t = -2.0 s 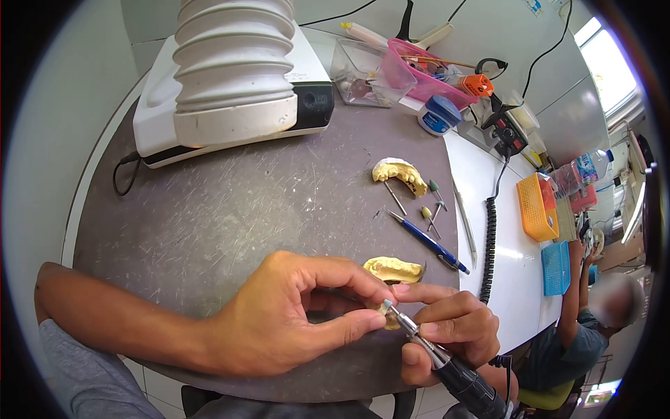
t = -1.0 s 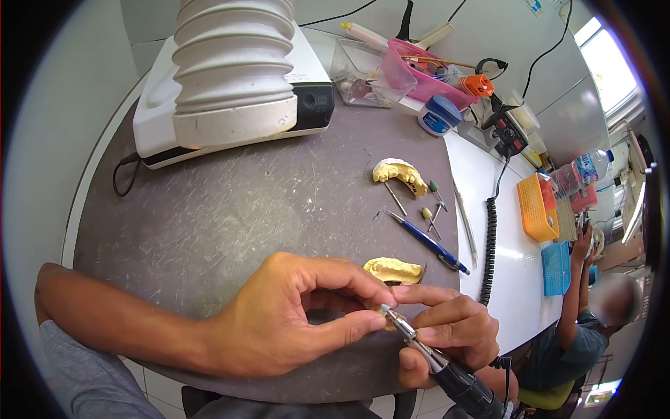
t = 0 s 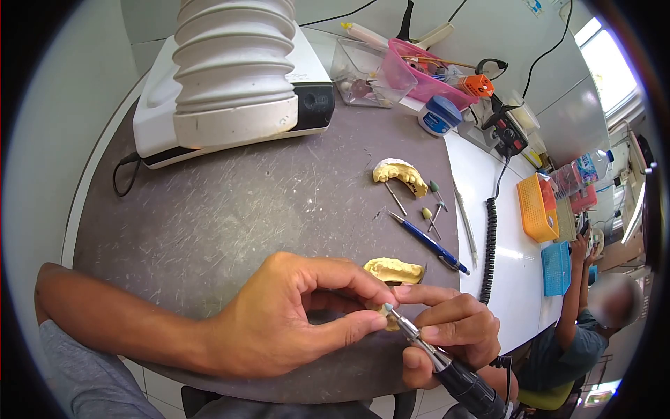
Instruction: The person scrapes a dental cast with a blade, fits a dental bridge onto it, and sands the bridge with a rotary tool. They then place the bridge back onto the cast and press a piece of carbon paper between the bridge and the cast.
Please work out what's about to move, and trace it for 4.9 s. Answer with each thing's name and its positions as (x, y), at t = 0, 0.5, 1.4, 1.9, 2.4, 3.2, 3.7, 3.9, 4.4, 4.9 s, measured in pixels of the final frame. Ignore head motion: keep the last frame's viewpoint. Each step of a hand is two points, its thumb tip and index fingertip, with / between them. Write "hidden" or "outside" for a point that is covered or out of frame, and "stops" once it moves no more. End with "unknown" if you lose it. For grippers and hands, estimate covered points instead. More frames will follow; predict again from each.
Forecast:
black rotary handpiece: (461, 382) (470, 375) (487, 355) (470, 365) (467, 364) (468, 365) (468, 363) (469, 364) (463, 372) (462, 371)
tooth-colored dental bridge: (382, 311) (383, 303) (383, 297) (376, 298) (375, 298) (375, 300) stops
left hand: (377, 321)/(388, 305) (375, 318)/(389, 297) (378, 306)/(386, 285) (371, 309)/(380, 289) (369, 312)/(381, 287) (370, 314)/(381, 290) (369, 314)/(383, 294) stops
right hand: (382, 355)/(427, 327) (406, 349)/(441, 316) (407, 324)/(433, 302) (391, 333)/(415, 311) (384, 335)/(408, 311) (388, 336)/(410, 311) (388, 336)/(411, 312) (389, 336)/(412, 311) (384, 337)/(409, 314) (383, 335)/(407, 315)

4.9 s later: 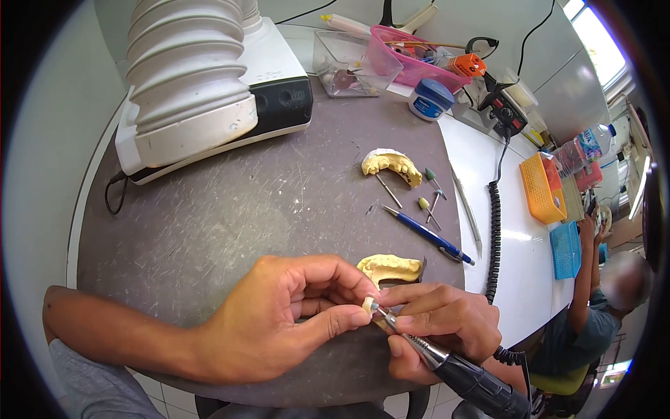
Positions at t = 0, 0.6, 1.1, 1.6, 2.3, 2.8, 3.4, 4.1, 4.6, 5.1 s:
black rotary handpiece: (463, 375) (462, 375) (465, 376) (467, 377) (470, 369) (470, 361) (478, 363) (479, 365) (472, 361) (465, 364)
left hand: (363, 320)/(373, 297) (362, 319)/(372, 297) (362, 319)/(372, 297) (363, 311)/(374, 293) (363, 307)/(374, 290) (364, 311)/(375, 294) (364, 292)/(376, 282) (363, 287)/(373, 275) (366, 295)/(374, 289) (367, 296)/(374, 292)
right hand: (378, 338)/(401, 317) (378, 337)/(399, 318) (382, 342)/(406, 319) (383, 343)/(411, 316) (388, 331)/(410, 309) (387, 329)/(408, 307) (395, 330)/(415, 305) (390, 336)/(409, 315) (385, 340)/(401, 319) (377, 341)/(392, 320)

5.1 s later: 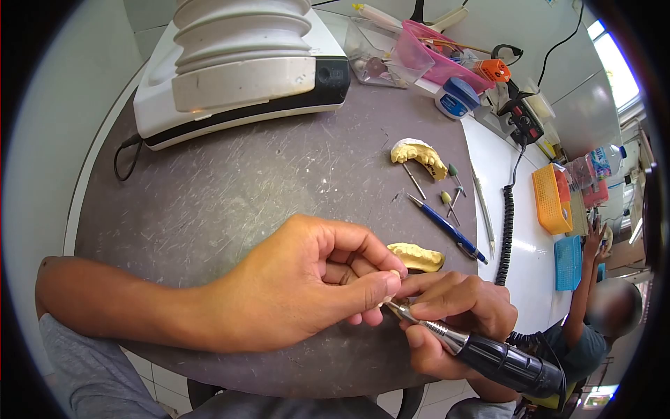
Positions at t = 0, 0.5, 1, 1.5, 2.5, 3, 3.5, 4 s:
black rotary handpiece: (487, 356) (484, 359) (481, 362) (478, 365) (475, 371) (476, 371) (511, 349) (525, 322)
tooth-colored dental bridge: (389, 288) (389, 288) (390, 288) (389, 289) (388, 291) (388, 291) (387, 280) (390, 271)
left hand: (398, 283)/(400, 280) (396, 283)/(398, 280) (396, 283)/(399, 280) (395, 284)/(399, 281) (395, 285)/(397, 280) (394, 284)/(397, 280) (398, 274)/(400, 267) (391, 260)/(400, 252)
right hand: (400, 331)/(419, 309) (397, 330)/(415, 310) (397, 331)/(416, 313) (397, 333)/(417, 313) (393, 336)/(413, 316) (393, 334)/(414, 315) (441, 320)/(457, 301) (479, 282)/(491, 263)

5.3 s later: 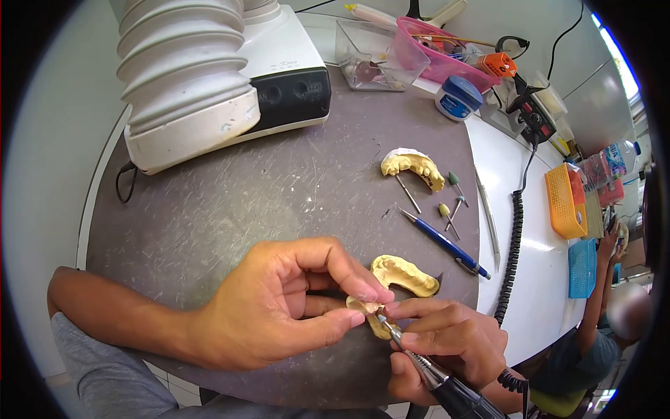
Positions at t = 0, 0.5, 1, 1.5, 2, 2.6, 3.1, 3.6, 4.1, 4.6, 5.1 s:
black rotary handpiece: (452, 395) (451, 388) (448, 387) (447, 387) (455, 391) (447, 387) (508, 370) (524, 204) (473, 185) stops
tooth-colored dental bridge: (363, 306) (361, 305) (360, 306) (360, 307) (360, 309) (359, 310) (362, 309) (376, 272) (392, 227) (470, 279) (459, 291)
yellow dental cast with prepared stumps: (389, 275) (389, 275) (389, 275) (389, 275) (389, 275) (389, 275) (389, 275) (389, 275) (389, 275) (389, 275) (362, 222)
left hand: (354, 325)/(363, 298) (353, 322)/(361, 297) (352, 326)/(360, 298) (354, 329)/(362, 301) (353, 330)/(359, 299) (354, 332)/(358, 302) (355, 326)/(367, 305) (332, 278)/(343, 263) (411, 231)/(381, 215) (394, 353)/(434, 213) (374, 298)/(384, 193)
right hand: (382, 352)/(406, 337) (376, 346)/(397, 325) (374, 348)/(393, 326) (375, 348)/(393, 324) (380, 350)/(402, 330) (376, 352)/(389, 324) (444, 339)/(471, 310) (501, 235)/(510, 232) (453, 265)/(486, 232) (481, 286)/(484, 275) (455, 305)/(469, 284)

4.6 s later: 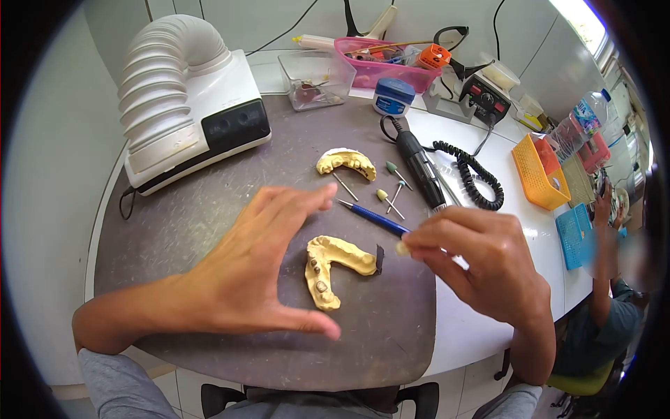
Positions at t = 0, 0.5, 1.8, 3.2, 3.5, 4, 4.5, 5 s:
tooth-colored dental bridge: (404, 248) (405, 266) (397, 275) (366, 233) (364, 233) (362, 242) (355, 247) (356, 250)
yellow dental cast with prepared stumps: (326, 260) (290, 207) (332, 206) (344, 225) (346, 226) (349, 230) (349, 233) (352, 237)
left hand: (331, 321)/(337, 187) (308, 270)/(305, 182) (332, 237)/(329, 172) (343, 265)/(340, 185) (343, 269)/(340, 185) (342, 273)/(341, 185) (340, 276)/(342, 185) (340, 281)/(346, 189)
right hand: (420, 254)/(417, 242) (404, 280)/(416, 258) (413, 276)/(408, 267) (364, 235)/(364, 215) (360, 238)/(363, 219) (359, 251)/(359, 226) (356, 258)/(355, 227) (364, 253)/(363, 236)

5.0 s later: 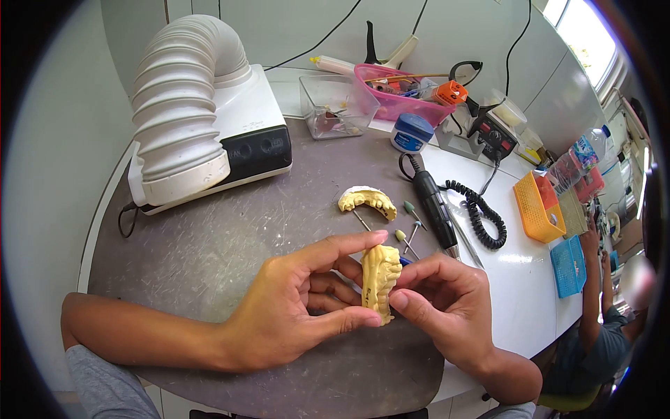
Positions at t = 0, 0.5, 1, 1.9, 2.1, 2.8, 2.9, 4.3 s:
tooth-colored dental bridge: (384, 293) (389, 294) (383, 297) (372, 310) (371, 313) (370, 311) stops
yellow dental cast with prepared stumps: (379, 280) (381, 283) (367, 282) (355, 309) (354, 313) (364, 310) (365, 310) (362, 304)
left hand: (368, 323)/(375, 233) (372, 329)/(380, 235) (368, 314)/(355, 254) (347, 335)/(360, 283) (344, 338)/(360, 290) (342, 331)/(363, 292) (342, 331)/(363, 292) (334, 326)/(356, 294)
right hand: (393, 298)/(390, 279) (392, 299)/(388, 287) (374, 324)/(380, 275) (380, 332)/(370, 294) (381, 331)/(369, 300) (382, 337)/(388, 295) (380, 338)/(387, 296) (385, 328)/(386, 292)

